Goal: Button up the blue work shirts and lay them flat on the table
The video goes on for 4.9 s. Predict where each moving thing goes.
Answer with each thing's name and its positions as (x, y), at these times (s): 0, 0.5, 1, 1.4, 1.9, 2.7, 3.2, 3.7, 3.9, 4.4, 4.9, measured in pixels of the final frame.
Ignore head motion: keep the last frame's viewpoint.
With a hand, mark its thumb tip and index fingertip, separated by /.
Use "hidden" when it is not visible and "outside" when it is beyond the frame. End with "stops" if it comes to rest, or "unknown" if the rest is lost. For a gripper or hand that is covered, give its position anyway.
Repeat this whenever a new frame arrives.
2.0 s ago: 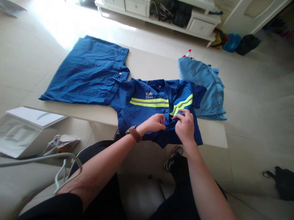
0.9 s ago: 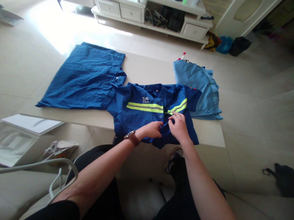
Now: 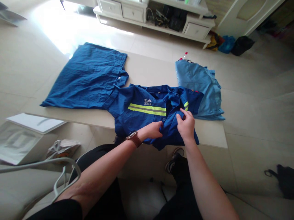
left hand: (160, 135)/(163, 129) (161, 124)/(165, 120) (161, 122)/(163, 118) (159, 121)/(163, 119) (161, 121)/(164, 119) (162, 122)/(165, 121) (162, 121)/(165, 120) (168, 119)/(165, 119) (168, 118)/(164, 118) (166, 122)/(165, 118) (162, 123)/(165, 121)
right hand: (178, 114)/(178, 110) (178, 118)/(173, 116) (177, 119)/(172, 116) (175, 120)/(171, 117) (168, 118)/(168, 116) (170, 118)/(168, 119) (168, 119)/(168, 120) stops

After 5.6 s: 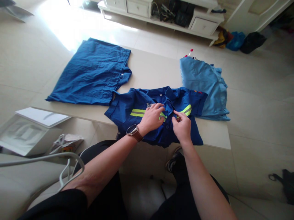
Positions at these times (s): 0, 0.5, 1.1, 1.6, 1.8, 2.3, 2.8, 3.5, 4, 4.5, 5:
dark blue work shirt with yellow reflective stripes: (165, 121) (163, 121) (162, 123) (164, 121) (164, 122) (164, 122) (164, 121) (163, 122) (163, 122) (162, 126) (168, 153)
left hand: (162, 117)/(165, 114) (160, 117)/(160, 114) (162, 117)/(161, 116) (163, 109)/(164, 110) (164, 110)/(166, 110) (170, 111)/(168, 111) (168, 110)/(168, 109) (167, 112)/(168, 107) (142, 99)/(146, 95) (130, 97)/(132, 99) (2, 21)/(52, 45)
right hand: (174, 116)/(172, 110) (175, 114)/(173, 113) (174, 115)/(168, 109) (173, 110)/(168, 110) (172, 111)/(168, 110) (170, 111)/(167, 112) (172, 110)/(170, 112) (172, 110)/(172, 112) (177, 110)/(176, 112) (183, 95)/(180, 90) outside

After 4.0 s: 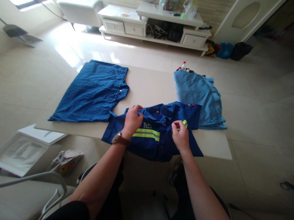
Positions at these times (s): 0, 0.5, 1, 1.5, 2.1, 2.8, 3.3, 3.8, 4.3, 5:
dark blue work shirt with yellow reflective stripes: (160, 136) (161, 139) (160, 169) outside (156, 128) (155, 120) stops
left hand: (139, 115)/(143, 111) (128, 113)/(130, 114) (24, 95)/(58, 95) unknown
right hand: (173, 124)/(172, 126) (178, 106)/(175, 102) outside unknown

